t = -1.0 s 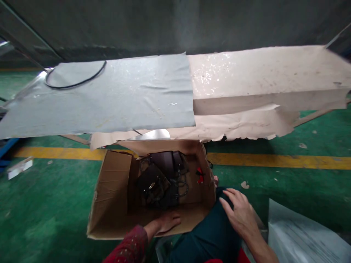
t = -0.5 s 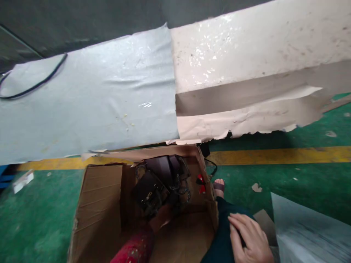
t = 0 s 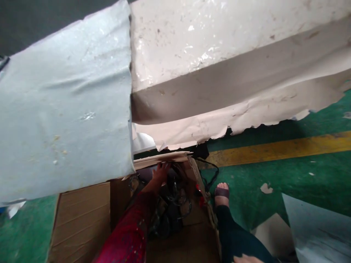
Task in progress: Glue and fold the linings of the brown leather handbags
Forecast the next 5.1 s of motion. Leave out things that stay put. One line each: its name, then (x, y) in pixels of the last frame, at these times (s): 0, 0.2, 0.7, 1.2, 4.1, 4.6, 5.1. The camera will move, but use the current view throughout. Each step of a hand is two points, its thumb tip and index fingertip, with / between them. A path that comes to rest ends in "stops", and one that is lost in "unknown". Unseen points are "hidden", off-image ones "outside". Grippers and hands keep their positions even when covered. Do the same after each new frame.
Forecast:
bunch of flat brown leather handbags: (160, 175) (159, 176) (155, 181) (148, 194) hidden hidden hidden
left hand: (164, 177)/(170, 164) (165, 173)/(172, 166) (164, 180)/(167, 170) (164, 195)/(162, 189) unknown
right hand: (219, 216)/(219, 205) (213, 188)/(213, 184) (214, 191)/(214, 185) outside unknown

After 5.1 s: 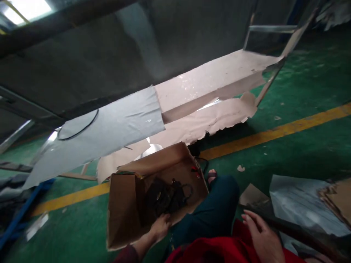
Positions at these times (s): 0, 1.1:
left hand: (168, 227)/(172, 219) (180, 214)/(182, 213)

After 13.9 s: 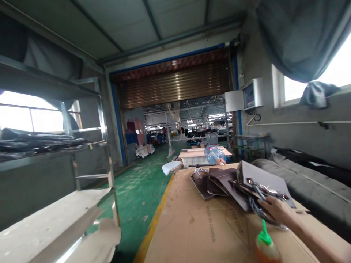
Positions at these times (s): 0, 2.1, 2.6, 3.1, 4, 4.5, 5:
brown leather handbag with lining: (247, 197) outside outside (188, 260) outside outside outside

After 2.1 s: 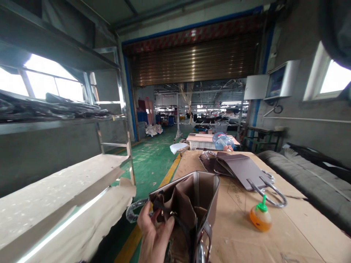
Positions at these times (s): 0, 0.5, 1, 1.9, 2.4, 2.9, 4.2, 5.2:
brown leather handbag with lining: (186, 216) (191, 208) (199, 207) (200, 213) (210, 216) (215, 224) (205, 237) (222, 235)
left hand: (167, 213)/(152, 200) (173, 195)/(173, 190) (178, 201)/(182, 204) (179, 193)/(183, 190) (208, 211)/(194, 184) (192, 202)/(188, 199) (189, 206)/(187, 201) (204, 228)/(196, 206)

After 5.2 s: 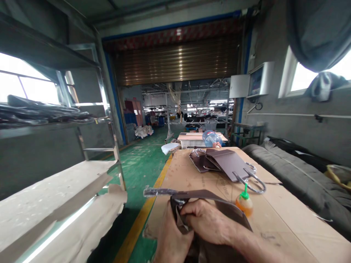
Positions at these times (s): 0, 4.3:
brown leather handbag with lining: (208, 226) (186, 221)
left hand: (193, 223)/(185, 203) (196, 219)/(192, 212)

